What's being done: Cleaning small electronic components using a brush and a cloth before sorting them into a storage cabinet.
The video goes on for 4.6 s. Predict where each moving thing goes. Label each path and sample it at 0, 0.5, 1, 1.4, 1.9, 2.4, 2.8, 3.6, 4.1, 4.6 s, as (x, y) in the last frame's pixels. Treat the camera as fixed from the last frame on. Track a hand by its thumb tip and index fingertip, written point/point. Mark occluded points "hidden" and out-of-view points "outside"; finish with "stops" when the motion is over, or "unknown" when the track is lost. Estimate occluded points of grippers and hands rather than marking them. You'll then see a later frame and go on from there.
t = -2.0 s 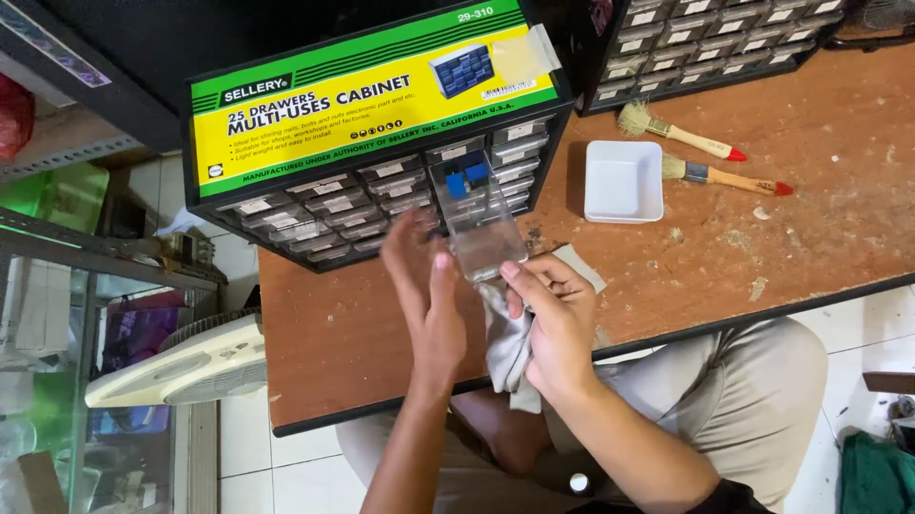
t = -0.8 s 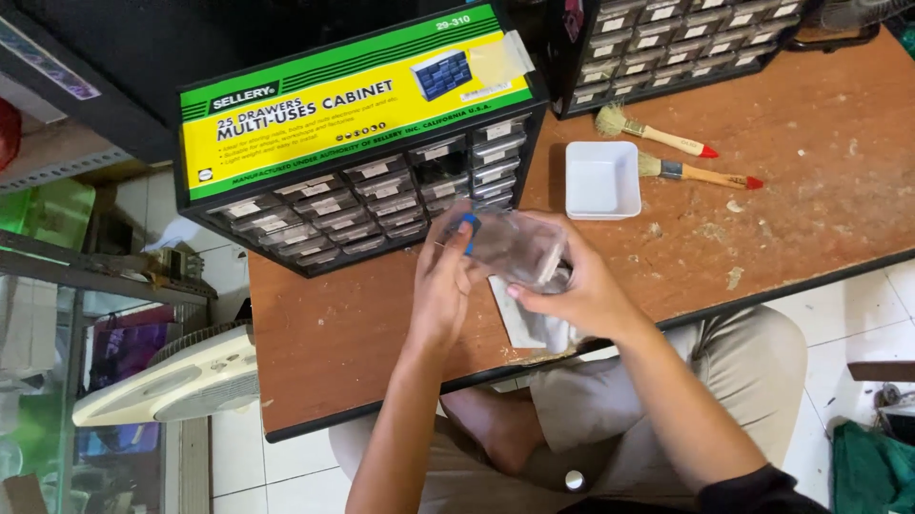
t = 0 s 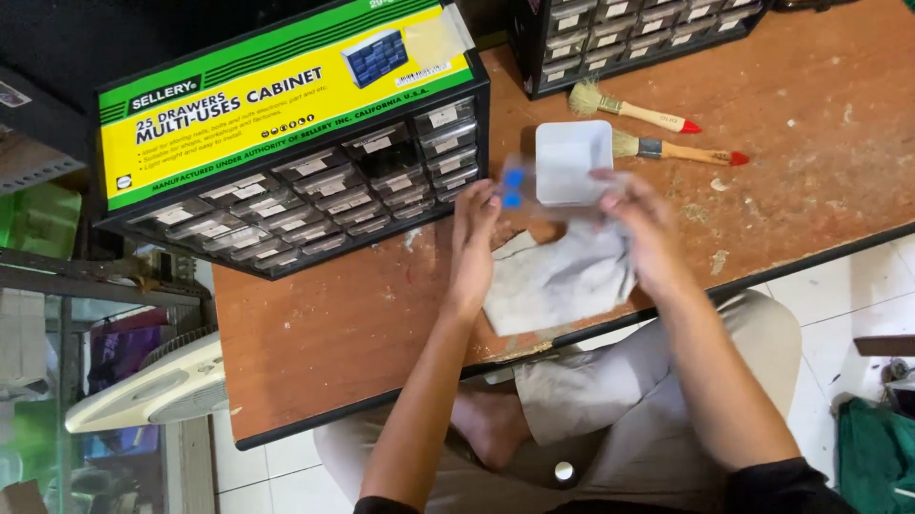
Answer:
clear plastic drawer: (560, 193) (616, 152) (611, 156) (622, 141) (520, 213) (505, 221) (512, 213) (549, 157) (544, 173) (550, 178)
small blue electronic component: (512, 198) (585, 145) (551, 175) stops
small blue electronic component: (513, 178) (589, 130) (572, 137) (548, 156) stops
large brush with red-tipped orange handle: (678, 151) (678, 151) (678, 151) (678, 151) (678, 151) (678, 151) (671, 151) (671, 138) (662, 194) (605, 190)
light gray cloth: (560, 278) (597, 256) (588, 261) (585, 258) (554, 293) (559, 285) (565, 261) stops
left hand: (492, 198)/(487, 179) (540, 233)/(526, 193) (524, 239)/(509, 208) (519, 236)/(506, 211) (544, 264)/(498, 189) (500, 252)/(494, 208) (503, 224)/(488, 178) (528, 187)/(522, 155) (528, 206)/(507, 155) (518, 209)/(518, 159)
right hand: (605, 198)/(595, 169) (615, 191)/(645, 140) (614, 197)/(624, 160) (639, 185)/(674, 154) (535, 251)/(547, 229) (540, 272)/(541, 242) (680, 164)/(679, 146) (681, 172)/(681, 165) (663, 216)/(655, 189) (596, 202)/(594, 185)

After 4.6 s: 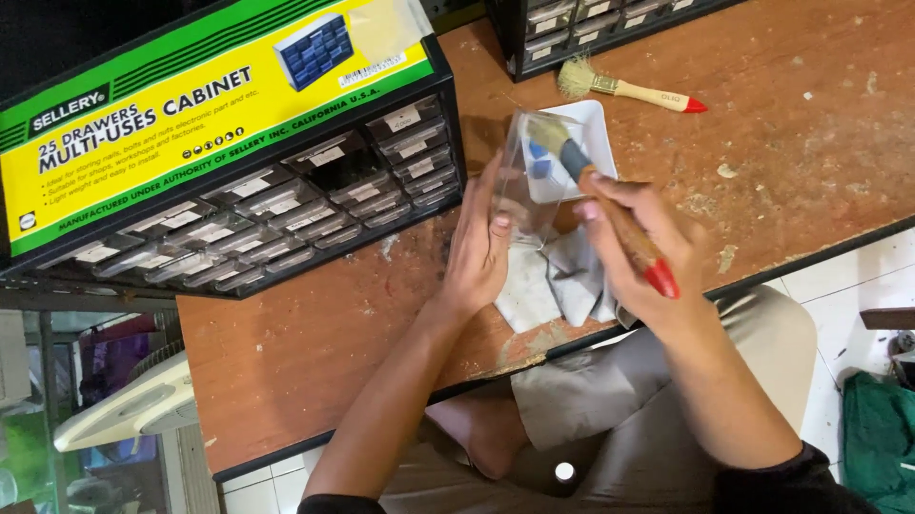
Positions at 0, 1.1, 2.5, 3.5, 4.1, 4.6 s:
clear plastic drawer: (538, 174) (528, 170) (523, 166) (505, 163) (505, 156) (532, 178)
large brush with red-tipped orange handle: (600, 193) (586, 197) (556, 249) (563, 242) (557, 243) (599, 204)
left hand: (503, 213)/(501, 152) (487, 203)/(489, 155) (494, 215)/(484, 168) (494, 213)/(466, 162) (504, 212)/(467, 163) (497, 213)/(493, 165)
right hand: (590, 204)/(587, 185) (575, 218)/(575, 202) (553, 264)/(545, 254) (548, 244)/(543, 241) (551, 237)/(541, 231) (610, 213)/(598, 197)

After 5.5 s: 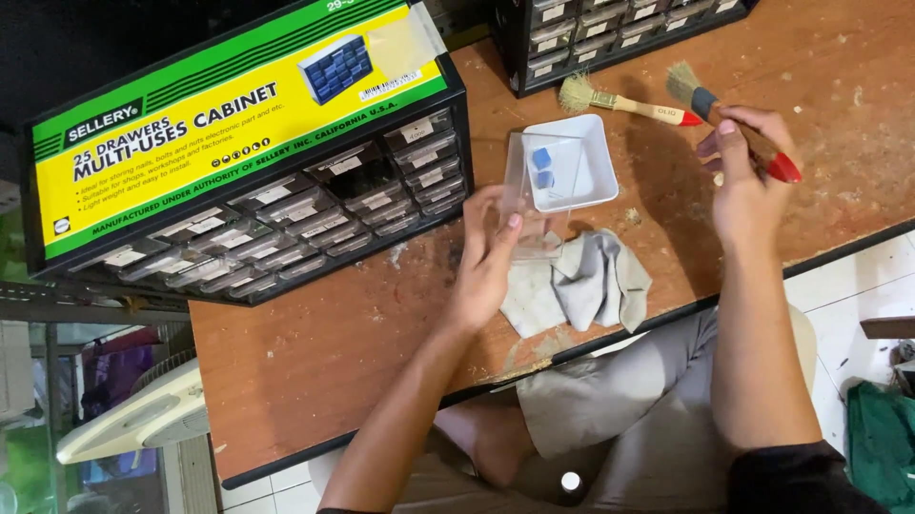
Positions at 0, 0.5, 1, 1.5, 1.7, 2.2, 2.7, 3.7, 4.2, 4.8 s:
clear plastic drawer: (539, 196) (500, 211) (502, 207) (506, 206) (504, 205) (514, 209) (500, 214) (500, 211) (503, 220) (503, 220)
small blue electronic component: (543, 178) (543, 178) (543, 178) (543, 178) (543, 178) (543, 178) (543, 178) (543, 211) (542, 227) (529, 237)
large brush with red-tipped orange handle: (726, 123) (719, 125) (706, 128) (704, 128) (708, 127) (703, 121) (676, 136) (670, 148) stops
left hand: (516, 220)/(511, 188) (516, 244)/(478, 228) (527, 237)/(486, 203) (528, 233)/(495, 216) (528, 228)/(490, 214) (497, 235)/(496, 206) (491, 233)/(475, 272) (509, 221)/(503, 223) (537, 235)/(534, 200) (524, 247)/(517, 225)
right hand: (726, 123)/(720, 118) (717, 126)/(710, 121) (704, 131)/(693, 126) (701, 131)/(691, 126) (706, 130)/(696, 126) (718, 138)/(703, 131) (671, 183)/(663, 139) (555, 177)/(556, 151) (561, 237)/(549, 209) (675, 180)/(668, 137)

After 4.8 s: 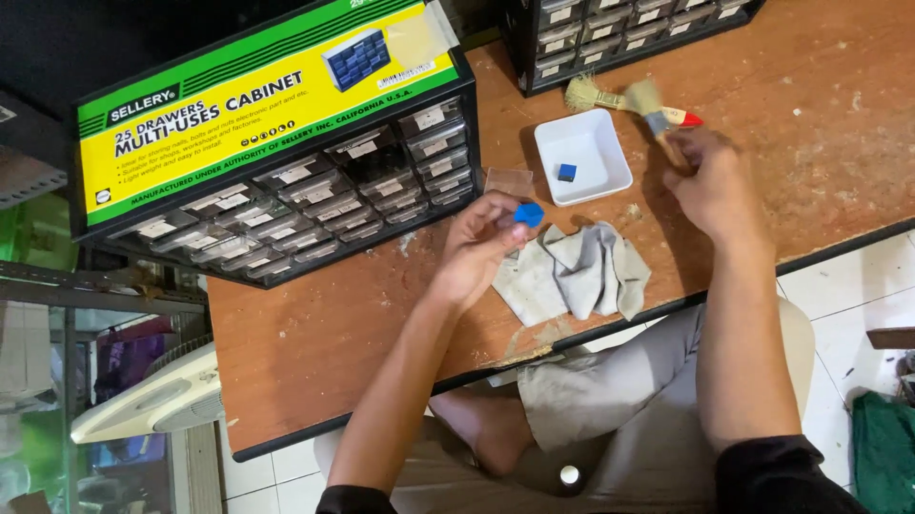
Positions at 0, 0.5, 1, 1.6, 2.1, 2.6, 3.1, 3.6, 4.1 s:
small blue electronic component: (528, 214) (522, 155) (540, 176) (536, 182) (534, 186) (537, 181) (538, 180) (538, 182) (534, 175)
large brush with red-tipped orange handle: (666, 143) (688, 115) (672, 192) (658, 218) (664, 228) (666, 219) (664, 219) (661, 214) (652, 233)
left hand: (525, 234)/(519, 213) (523, 173)/(521, 140) (546, 193)/(546, 158) (545, 197)/(539, 158) (541, 199)/(542, 166) (536, 195)/(542, 159) (531, 192)/(539, 157) (533, 198)/(539, 163) (530, 184)/(538, 143)
right hand: (674, 177)/(668, 136) (722, 146)/(737, 121) (653, 194)/(649, 177) (615, 203)/(612, 187) (609, 216)/(603, 202) (620, 195)/(615, 182) (626, 181)/(620, 176) (628, 178)/(616, 171) (605, 209)/(599, 201)

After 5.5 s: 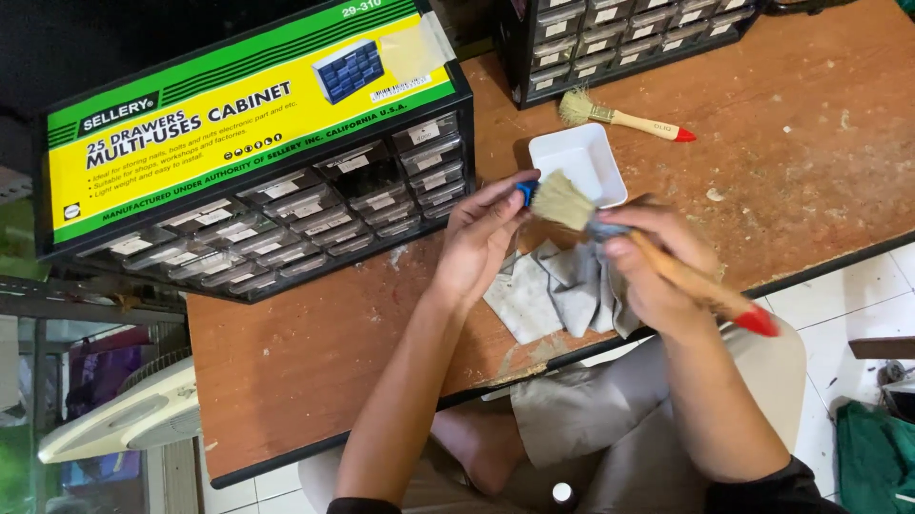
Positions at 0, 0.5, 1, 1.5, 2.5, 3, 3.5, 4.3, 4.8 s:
small blue electronic component: (525, 191) (530, 192) (533, 193) (538, 191) (547, 192) (534, 197) (536, 194) (551, 212) (543, 201)
large brush with red-tipped orange handle: (643, 250) (666, 231) (656, 229) (671, 215) (677, 211) (662, 226) (676, 235) (685, 228) (673, 221)
left hand: (521, 195)/(534, 170) (517, 197)/(530, 173) (533, 207)/(532, 170) (542, 208)/(535, 167) (548, 217)/(547, 178) (528, 201)/(537, 164) (527, 200)/(538, 170) (545, 211)/(540, 169) (531, 200)/(533, 168)
right hand: (610, 234)/(600, 218) (642, 199)/(632, 190) (626, 201)/(615, 197) (643, 189)/(638, 175) (646, 183)/(641, 176) (620, 206)/(619, 191) (631, 216)/(622, 216) (635, 207)/(629, 217) (631, 195)/(624, 193)

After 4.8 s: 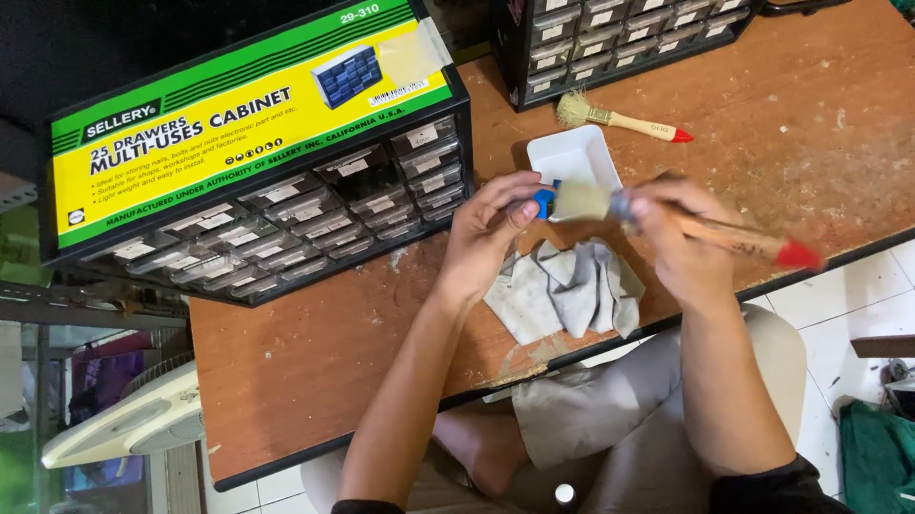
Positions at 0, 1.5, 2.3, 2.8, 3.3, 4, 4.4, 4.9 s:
small blue electronic component: (543, 203) (537, 200) (542, 196) (549, 201) (529, 191) (529, 191) (530, 190) (535, 199)
large brush with red-tipped orange handle: (672, 221) (660, 241) (671, 237) (668, 230) (636, 242) (664, 240) (705, 139) (681, 175)
left hand: (532, 202)/(533, 171) (529, 196)/(535, 179) (532, 200)/(536, 174) (547, 217)/(540, 176) (535, 197)/(533, 176) (514, 188)/(526, 171) (518, 197)/(526, 173) (526, 205)/(534, 184)
right hand: (631, 197)/(624, 194) (620, 219)/(606, 213) (630, 211)/(617, 208) (623, 196)/(615, 198) (593, 219)/(588, 213) (608, 213)/(608, 223) (696, 154)/(716, 130) (597, 269)/(592, 256)

